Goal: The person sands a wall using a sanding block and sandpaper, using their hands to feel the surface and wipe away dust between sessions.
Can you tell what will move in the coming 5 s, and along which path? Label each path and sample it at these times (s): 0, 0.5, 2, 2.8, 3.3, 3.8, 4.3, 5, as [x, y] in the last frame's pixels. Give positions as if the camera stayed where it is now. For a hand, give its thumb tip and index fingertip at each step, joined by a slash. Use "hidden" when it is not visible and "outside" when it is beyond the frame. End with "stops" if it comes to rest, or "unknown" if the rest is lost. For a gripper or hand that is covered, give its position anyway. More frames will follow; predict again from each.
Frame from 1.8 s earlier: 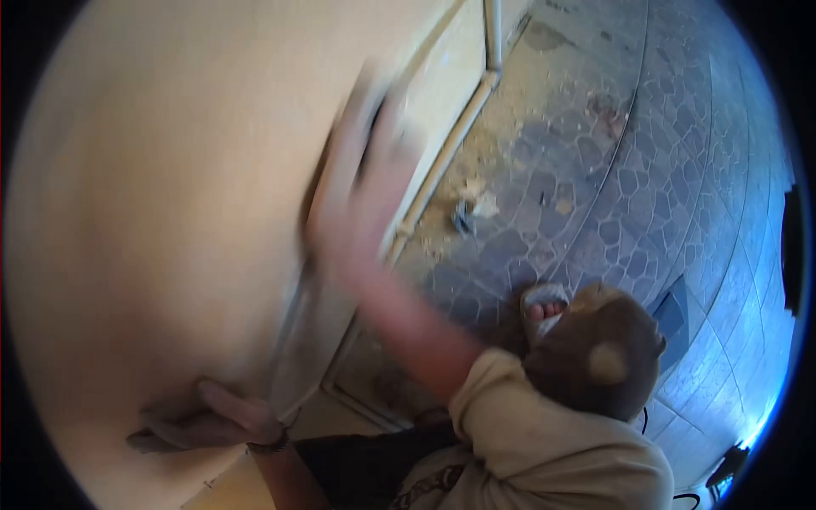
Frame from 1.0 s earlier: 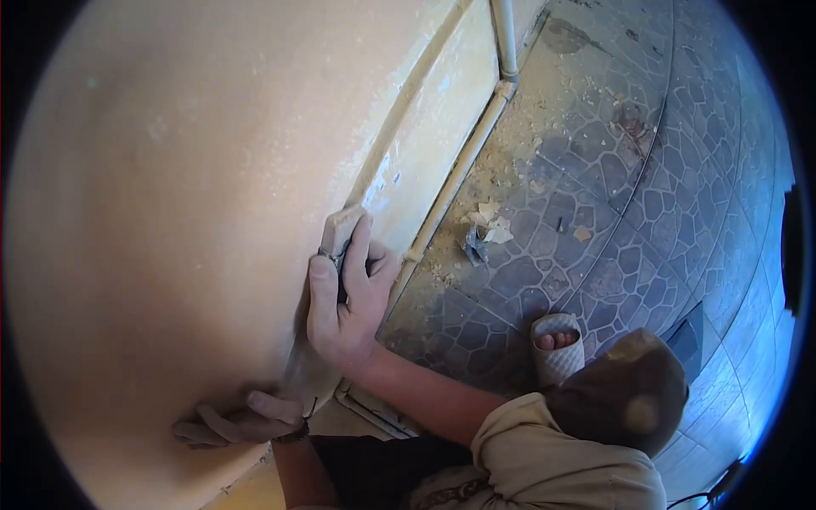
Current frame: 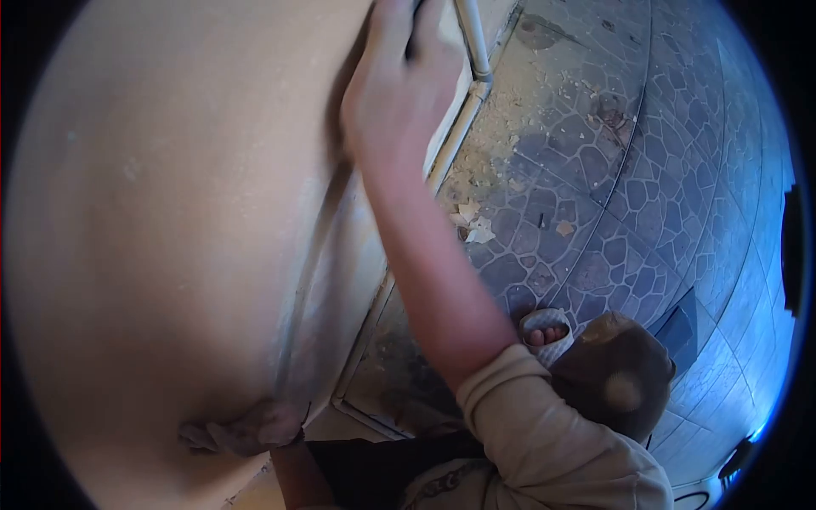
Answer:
wooden sanding block wrapped in dark sandpaper: [408, 36] [284, 331] [264, 407] [261, 375] [295, 334] [559, 212] [547, 205] [489, 220]
left hand: [264, 448]/[201, 431] outside outside [207, 469]/[162, 465] [213, 464]/[174, 458] [345, 304]/[353, 268] [319, 360]/[331, 328] [334, 327]/[332, 294]
right hand: [358, 59]/[405, 32] [249, 330]/[289, 279] [253, 376]/[269, 341] [255, 361]/[264, 328] [275, 353]/[296, 305] [634, 195]/[602, 153] [606, 185]/[572, 143] [546, 170]/[498, 147]

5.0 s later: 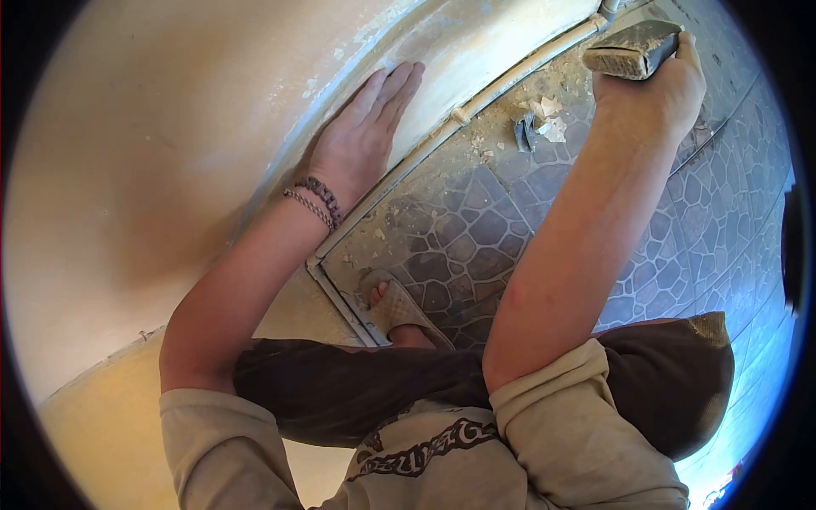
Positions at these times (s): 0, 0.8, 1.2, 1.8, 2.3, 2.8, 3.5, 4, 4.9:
wooden sanding block wrapped in dark sandpaper: [634, 48] [642, 54] [585, 44] [475, 26] [591, 47] hidden [196, 298] [198, 280] [136, 134]
left hand: [383, 125]/[410, 76] [324, 197]/[354, 165] [283, 244]/[304, 211] [311, 279]/[289, 265] [304, 195]/[308, 163] [315, 190]/[337, 174] [263, 225]/[293, 224] [282, 213]/[300, 217] [180, 241]/[195, 266]
right hand: [692, 27]/outside [684, 40]/[662, 26] [632, 16]/[600, 2] outside unknown

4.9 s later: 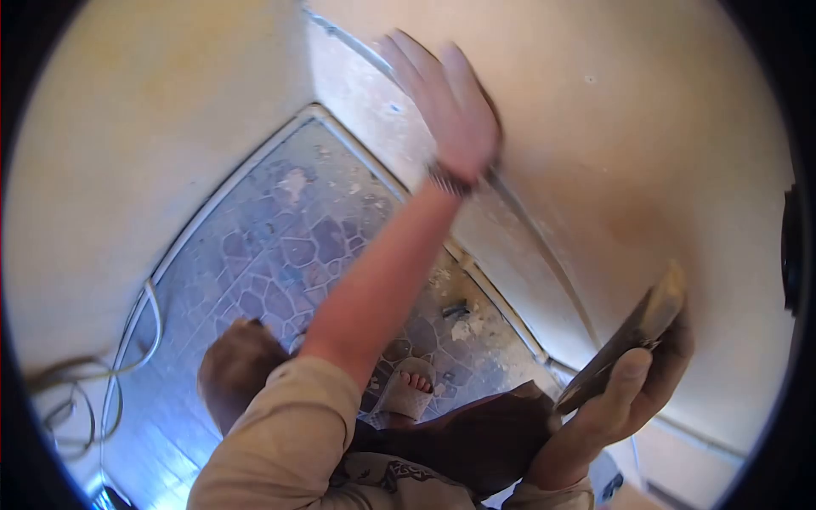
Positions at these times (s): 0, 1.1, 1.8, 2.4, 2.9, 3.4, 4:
wooden sanding block wrapped in dark sandpaper: [625, 342] [524, 214] [541, 242] [440, 111] [394, 63] [393, 49] [507, 203]
left hand: [458, 54]/[399, 36] [524, 241]/[525, 215] [552, 257]/[522, 233] [433, 97]/[400, 77] [407, 79]/[372, 57] [418, 60]/[382, 34] [518, 189]/[472, 151]
right hand: [646, 357]/[673, 289] [532, 229]/[518, 184] [631, 332]/[637, 316] [681, 363]/[686, 347] [703, 342]/[712, 328] [703, 325]/[712, 311] [697, 319]/[706, 303]

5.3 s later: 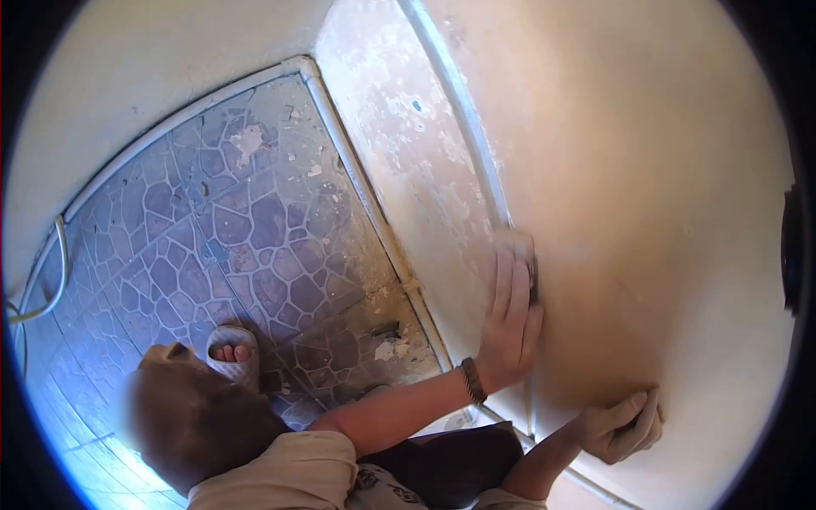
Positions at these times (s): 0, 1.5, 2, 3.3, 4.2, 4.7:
wooden sanding block wrapped in dark sandpaper: [519, 278] [508, 82] [529, 171] [461, 21] outside [445, 13]
left hand: [533, 290]/[519, 243] [537, 137]/[498, 83] [558, 221]/[521, 155] [517, 65]/[448, 9] [531, 8]/outside [522, 18]/outside
right hand: [646, 396]/[656, 389] [612, 389]/[625, 380] [591, 416]/[597, 407] [586, 411]/[602, 389] [565, 426]/[592, 392] [580, 412]/[600, 386]

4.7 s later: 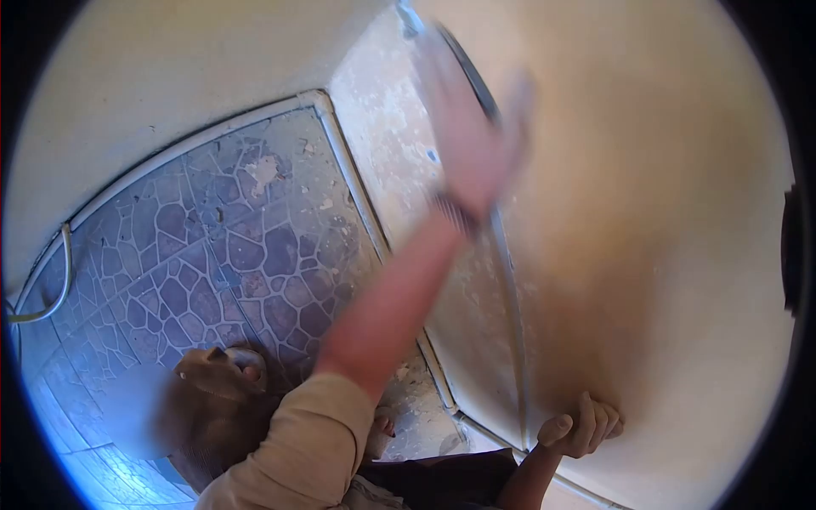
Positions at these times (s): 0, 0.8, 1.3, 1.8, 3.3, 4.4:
wooden sanding block wrapped in dark sandpaper: [469, 83] [468, 63] [508, 171] hidden [516, 225] [501, 167]
left hand: [534, 94]/[443, 41] [547, 73]/[440, 24] [589, 191]/[487, 107] outside/[402, 14] [557, 260]/[506, 191] [501, 105]/[467, 96]
right hand: [571, 419]/[588, 397] [575, 417]/[591, 395] [580, 413]/[593, 391] [581, 408]/[592, 386] [583, 404]/[588, 385] [573, 397]/[576, 385]

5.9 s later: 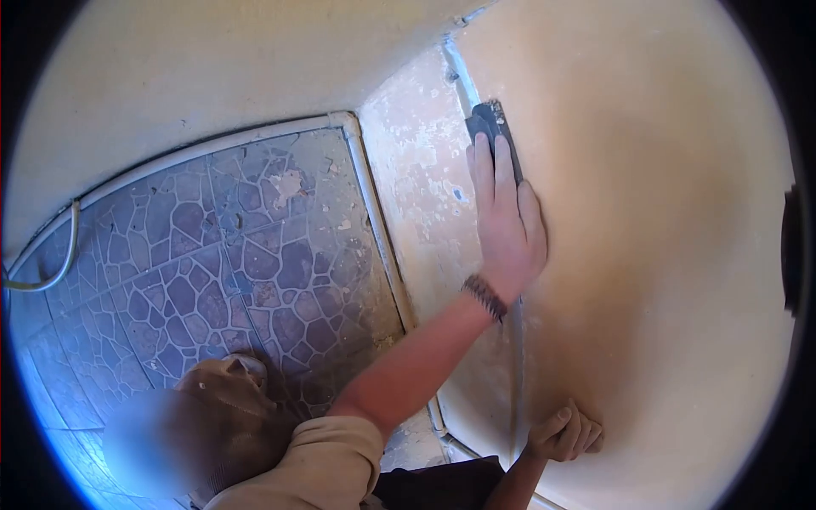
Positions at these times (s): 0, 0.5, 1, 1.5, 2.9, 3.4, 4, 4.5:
wooden sanding block wrapped in dark sandpaper: [501, 159] [470, 76] [500, 113] [498, 130] [516, 56] [506, 61] [546, 30] [561, 22]
left hand: [521, 186]/[497, 143] [499, 80]/[466, 48] [534, 133]/[487, 82] [549, 208]/[486, 100] [510, 82]/[491, 49] [526, 103]/[496, 59] [647, 113]/[548, 17] [657, 120]/[571, 6]
right hand: [570, 410]/[572, 403] [564, 411]/[567, 405] [560, 418]/[561, 415] [651, 393]/[659, 386] [651, 389]/[655, 385] stops

